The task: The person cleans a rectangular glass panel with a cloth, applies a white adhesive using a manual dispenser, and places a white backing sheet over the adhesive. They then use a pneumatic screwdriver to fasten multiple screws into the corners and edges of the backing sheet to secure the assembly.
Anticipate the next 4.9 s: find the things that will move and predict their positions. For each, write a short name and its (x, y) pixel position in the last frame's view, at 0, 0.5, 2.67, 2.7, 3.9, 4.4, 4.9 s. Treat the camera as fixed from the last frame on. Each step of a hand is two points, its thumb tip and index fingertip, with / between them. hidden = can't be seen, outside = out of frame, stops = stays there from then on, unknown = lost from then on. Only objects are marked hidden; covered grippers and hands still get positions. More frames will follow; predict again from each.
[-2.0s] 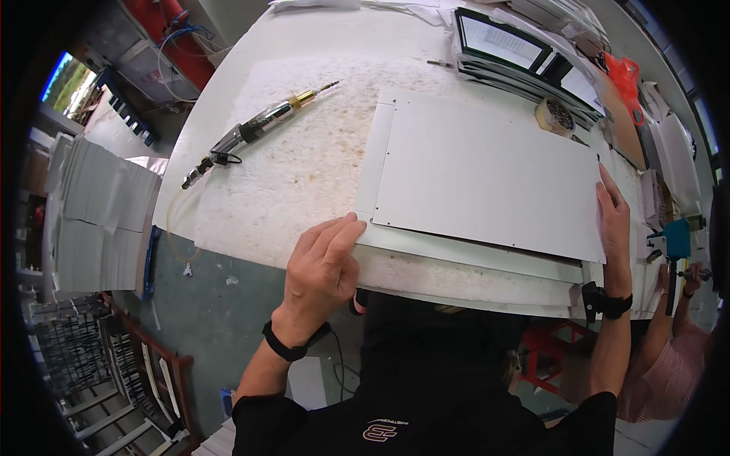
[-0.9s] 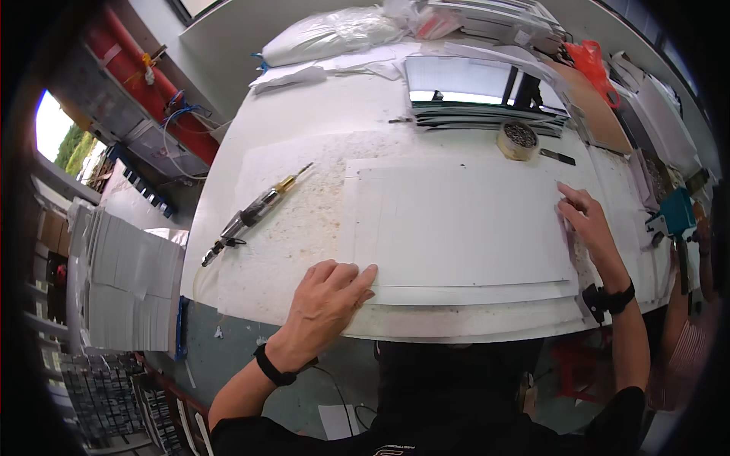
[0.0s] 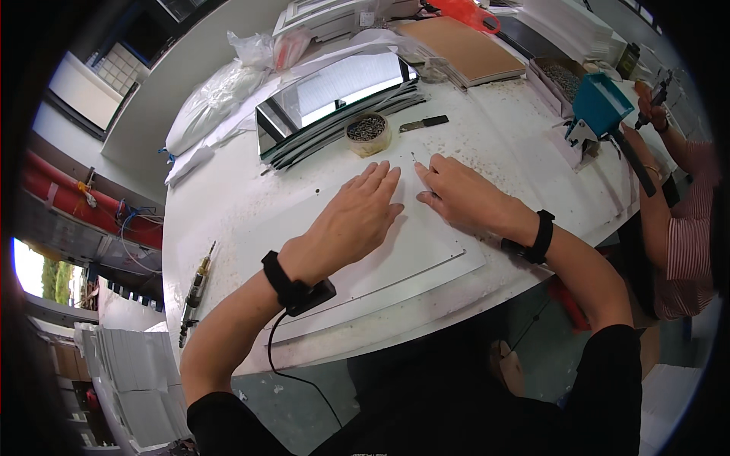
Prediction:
white backing sheet: (359, 245) (359, 246) (353, 237) (352, 237) (348, 232) stops
left hand: (395, 210)/(393, 172) (416, 200)/(405, 163) (283, 266)/(262, 231) (284, 266)/(263, 230) (276, 314)/(261, 276) stops
right hand: (423, 199)/(421, 169) (433, 201)/(427, 170) (464, 249)/(440, 188) (459, 248)/(436, 184) (415, 311)/(420, 257) (433, 245)/(436, 194) (400, 213)/(403, 151)

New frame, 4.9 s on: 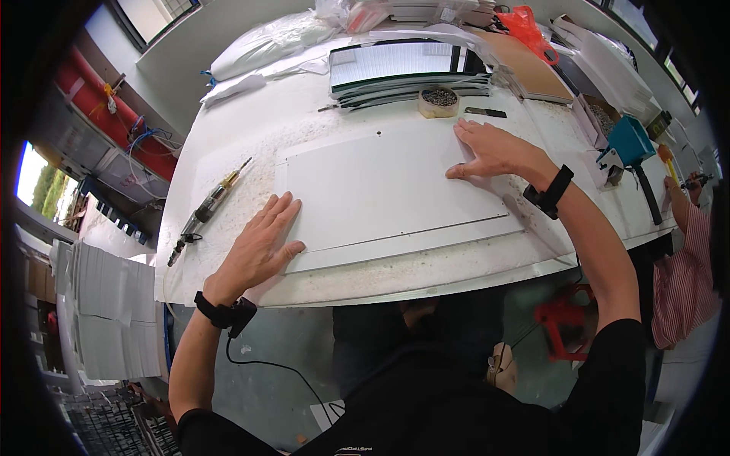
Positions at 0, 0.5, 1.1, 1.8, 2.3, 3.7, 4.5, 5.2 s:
silver pneumatic screwdriver: (208, 209) (208, 209) (208, 209) (208, 209) (208, 209) (213, 66) (557, 81) (559, 95)
left hand: (302, 247)/(296, 202) (368, 192)/(352, 153) (385, 192)/(354, 146) (339, 195)/(307, 154) (322, 251)/(296, 191) (321, 251)/(295, 197) (441, 92)/(435, 90) (439, 102)/(440, 103)
right hand: (452, 177)/(463, 129) (454, 177)/(467, 129) (456, 177)/(470, 130) (442, 234)/(441, 161) (409, 222)/(420, 169) (190, 83)/(208, 72) (535, 72)/(540, 77) (539, 84)/(541, 86)

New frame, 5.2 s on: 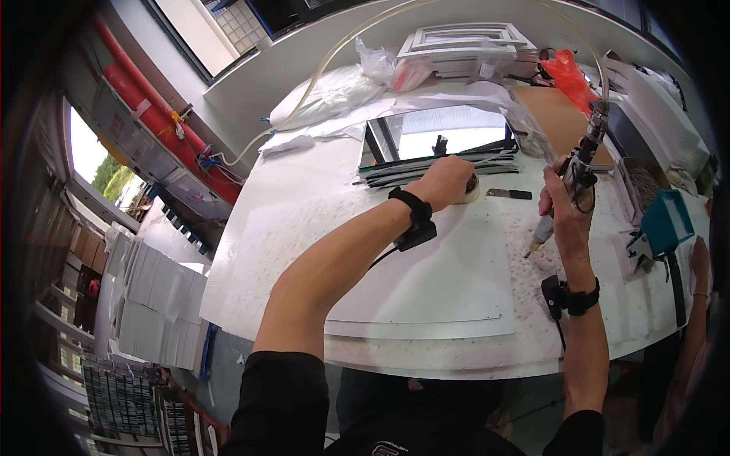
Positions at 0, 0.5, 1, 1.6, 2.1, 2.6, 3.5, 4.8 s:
silver pneumatic screwdriver: (570, 182) (573, 181) (568, 179) (578, 184) (566, 232) (546, 244) (530, 248) (533, 235)
left hand: (459, 182)/(462, 181) (464, 185)/(462, 183) (441, 239)/(437, 233) (437, 286)/(442, 285) (443, 307)/(446, 305) (446, 315)/(448, 307) (448, 311)/(448, 302) (463, 314)/(463, 301)
right hand: (548, 170)/(552, 171) (549, 170)/(552, 171) (545, 167)/(548, 168) (558, 172)/(557, 165) (585, 179)/(556, 169) (570, 195)/(542, 180) (551, 209)/(523, 191) (535, 203)/(520, 192)

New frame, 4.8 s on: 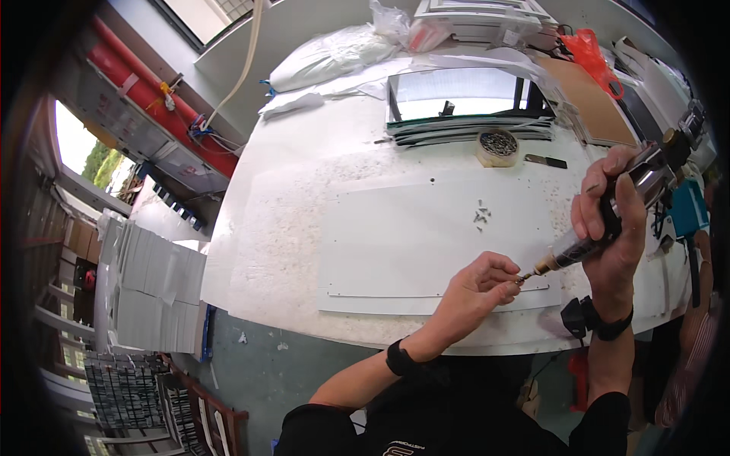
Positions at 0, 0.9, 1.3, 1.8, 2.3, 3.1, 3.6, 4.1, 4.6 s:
silver pneumatic screwdriver: (616, 205) (627, 234) (623, 242) (623, 230) (614, 250) (591, 250) (578, 236) (592, 218) (615, 210)
small metal screw: (520, 279) (529, 282) (528, 283) (536, 287) (528, 292) (520, 294) stops
left hand: (516, 285)/(515, 271) (527, 289)/(534, 272) (524, 294)/(533, 274) (469, 205)/(465, 169) (442, 203)/(448, 173) (449, 321)/(481, 296) (451, 320)/(480, 294) (458, 227)/(461, 212) (463, 218)/(466, 214)
right hand: (629, 174)/(608, 160) (614, 192)/(608, 195) (597, 220)/(588, 219) (590, 220)/(589, 217) (571, 241)/(575, 235) (543, 254)/(554, 247) (533, 247)/(533, 227) (559, 226)/(556, 213) (605, 214)/(592, 195)

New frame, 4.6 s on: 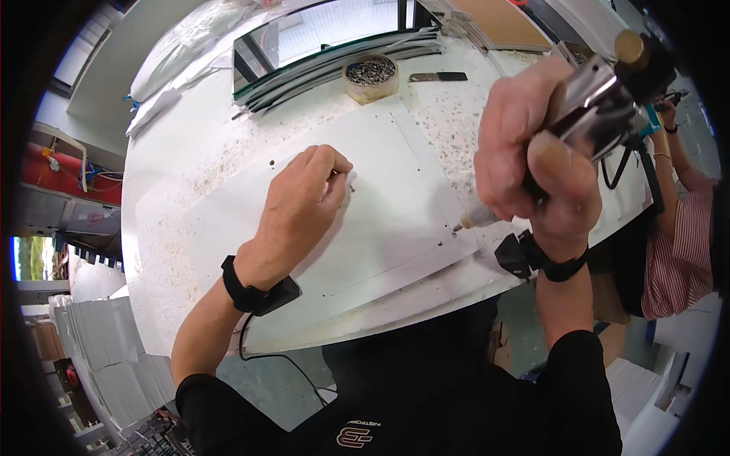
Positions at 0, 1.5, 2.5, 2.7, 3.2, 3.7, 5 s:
silver pneumatic screwdriver: (565, 131) (463, 75) (404, 19) (409, 20) (412, 23) (401, 17) outside
small metal screw: hidden (378, 192) (377, 116) (380, 116) (381, 116) (375, 113) (347, 129)
left hand: (341, 176)/(343, 171) (357, 189)/(357, 176) (365, 122)/(369, 109) (365, 128)/(371, 113) (369, 131)/(376, 110) (356, 158)/(368, 134) (430, 270)/(437, 208)
right hand: (549, 142)/(514, 109) outside outside outside outside outside/(351, 7) outside

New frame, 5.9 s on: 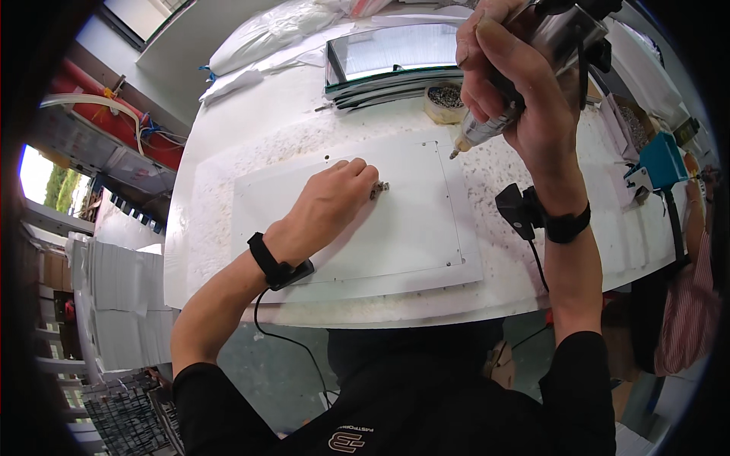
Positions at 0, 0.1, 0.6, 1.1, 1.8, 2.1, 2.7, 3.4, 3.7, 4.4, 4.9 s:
silver pneumatic screwdriver: (530, 71) (532, 74) (447, 159) (217, 240) (199, 261) (176, 271) (154, 270) (160, 268) (162, 265) (163, 267) (242, 149)
small metal screw: hidden hidden hidden (288, 304) (273, 309) (220, 322) (213, 302) (217, 301) (218, 300) (189, 317) hidden
left hand: (364, 189)/(365, 183) (361, 188)/(360, 182) (299, 268)/(299, 266) (278, 313)/(278, 302) (268, 314)/(266, 302) (263, 309)/(254, 297) (247, 290)/(237, 277) (251, 291)/(241, 280) (254, 294)/(241, 280) (266, 301)/(232, 281) (270, 272)/(263, 254)
right hand: (489, 27)/(481, 40) (486, 22)/(479, 43) (472, 53)/(415, 59) (174, 160)/(157, 185) (155, 201)/(148, 223) (131, 216)/(134, 243) (118, 256)/(132, 263) (132, 253)/(151, 267) (136, 256)/(153, 267) (150, 287)/(163, 287) (156, 42)/(190, 89)

